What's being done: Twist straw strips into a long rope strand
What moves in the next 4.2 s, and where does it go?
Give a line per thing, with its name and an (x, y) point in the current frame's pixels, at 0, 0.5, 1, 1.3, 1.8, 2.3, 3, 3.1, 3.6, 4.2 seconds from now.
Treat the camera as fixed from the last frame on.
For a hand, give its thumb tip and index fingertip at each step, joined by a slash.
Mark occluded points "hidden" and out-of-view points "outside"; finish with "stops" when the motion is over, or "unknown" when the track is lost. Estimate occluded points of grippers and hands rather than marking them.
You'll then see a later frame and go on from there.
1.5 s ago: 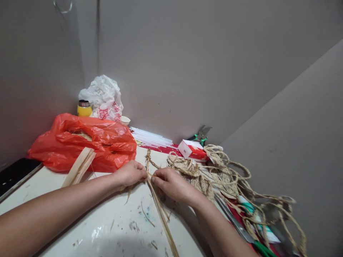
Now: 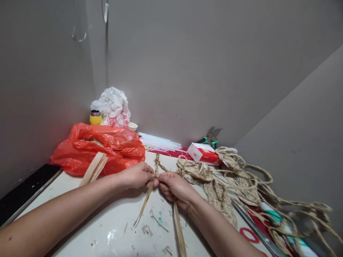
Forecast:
wide pale straw strip: (94, 169) (94, 169) (94, 169) (94, 169) (94, 169) (94, 169) (94, 169) (94, 169) (94, 169) (72, 196)
left hand: (154, 179)/(155, 185) (160, 181)/(160, 184) (154, 174)/(154, 184) (156, 176)/(155, 185) (158, 179)/(154, 185) (159, 177)/(152, 180) (161, 181)/(156, 185) (161, 182)/(154, 185) (150, 178)/(150, 183) (94, 170)/(83, 173)
right hand: (155, 174)/(159, 184) (154, 178)/(163, 185) (156, 178)/(158, 183) (156, 179)/(158, 187) (161, 182)/(165, 191) (149, 191)/(155, 206) (153, 177)/(161, 190) (154, 177)/(164, 190) (156, 174)/(165, 186) (155, 175)/(165, 187)

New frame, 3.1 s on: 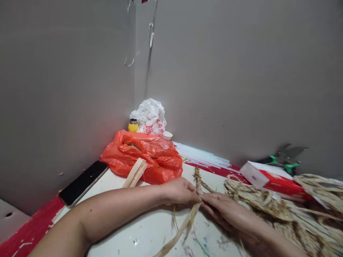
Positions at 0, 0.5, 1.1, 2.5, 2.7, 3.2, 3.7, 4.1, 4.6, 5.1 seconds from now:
twisted straw rope: (198, 185) (203, 185) (202, 184) (202, 184) (202, 183) (202, 181) (204, 180) (198, 185) (201, 184) (201, 185)
wide pale straw strip: (135, 174) (135, 174) (118, 191) (192, 221) (192, 221) (193, 219) (205, 196) (102, 142) (106, 169) (106, 169)
thin straw strip: hidden hidden hidden hidden hidden hidden hidden (202, 227) (205, 239) (187, 222)
left hand: (204, 200)/(197, 201) (192, 192)/(191, 198) (135, 172)/(126, 172) (197, 200)/(191, 194) (196, 200)/(192, 195) (193, 199)/(192, 197) (216, 175)/(206, 172) (133, 125)/(133, 124) (207, 190)/(196, 195) (191, 178)/(188, 182)
right hand: (195, 192)/(209, 210) (197, 189)/(211, 206) (196, 190)/(210, 207) (195, 195)/(212, 206) (195, 195)/(211, 206) (194, 194)/(210, 204) (192, 196)/(204, 207) (191, 194)/(204, 204) (196, 193)/(208, 204) (198, 192)/(197, 204)

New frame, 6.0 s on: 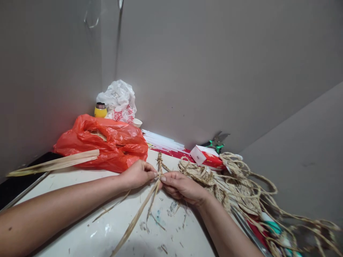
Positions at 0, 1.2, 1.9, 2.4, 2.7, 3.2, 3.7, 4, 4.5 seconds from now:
thin straw strip: (117, 202) (121, 207) (113, 223) (124, 207) (128, 210) (127, 213) (133, 217) (131, 215) (124, 213)
left hand: (159, 175)/(157, 181) (158, 178)/(157, 186) (156, 177)/(158, 178) (156, 171)/(157, 169) (160, 176)/(159, 182) (163, 180)/(156, 183) (160, 180)/(158, 187) (159, 180)/(153, 183) (163, 181)/(158, 184)
right hand: (161, 178)/(162, 188) (156, 180)/(159, 190) (153, 173)/(160, 183) (158, 175)/(162, 180) (159, 178)/(163, 184) (158, 183)/(166, 190) (165, 183)/(166, 193) (159, 184)/(158, 195) (166, 194)/(169, 207)

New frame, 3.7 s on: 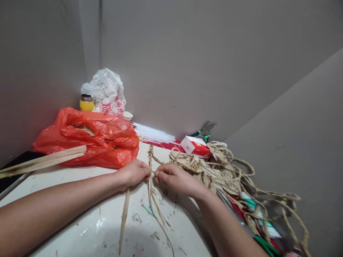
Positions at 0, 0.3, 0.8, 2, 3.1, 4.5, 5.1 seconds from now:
thin straw strip: (125, 211) (123, 209) (115, 208) (132, 222) hidden hidden hidden
left hand: (151, 172)/(149, 178) (150, 172)/(144, 175) (154, 172)/(149, 176) (155, 179)/(153, 182) (147, 174)/(145, 180) (151, 178)/(144, 179) (145, 173)/(138, 178)
right hand: (156, 175)/(157, 184) (151, 176)/(150, 187) (157, 185)/(160, 197) (144, 170)/(155, 181) (150, 177)/(152, 185) (145, 168)/(150, 180) (145, 171)/(153, 181)

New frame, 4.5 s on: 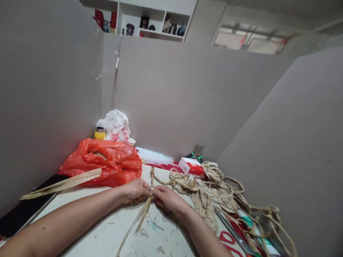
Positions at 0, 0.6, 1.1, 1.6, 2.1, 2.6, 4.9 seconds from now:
wide pale straw strip: (64, 183) (64, 183) (64, 183) (64, 183) (64, 183) (64, 183) (73, 186)
left hand: (155, 195)/(150, 197) (151, 191)/(145, 196) (150, 199)/(149, 199) (155, 198)/(147, 204) (152, 194)/(150, 194) (155, 193)/(149, 194) unknown
right hand: (150, 187)/(155, 198) (150, 190)/(158, 200) (150, 188)/(158, 198) (152, 191)/(159, 195) (153, 192)/(157, 197) (152, 196)/(157, 200) (94, 180)/(93, 166)

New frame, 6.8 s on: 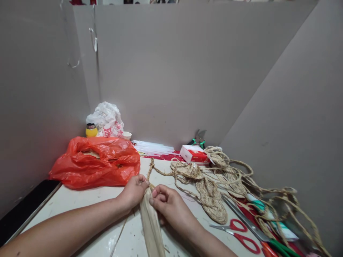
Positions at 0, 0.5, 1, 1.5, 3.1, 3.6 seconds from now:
wide pale straw strip: (152, 225) (155, 225) (149, 229) (147, 231) (150, 186) (90, 197)
right hand: (149, 198)/(153, 198) (150, 198)/(153, 198) (147, 196)/(147, 203) (146, 200)/(149, 207) (126, 167)/(130, 174) (154, 170)/(155, 172)

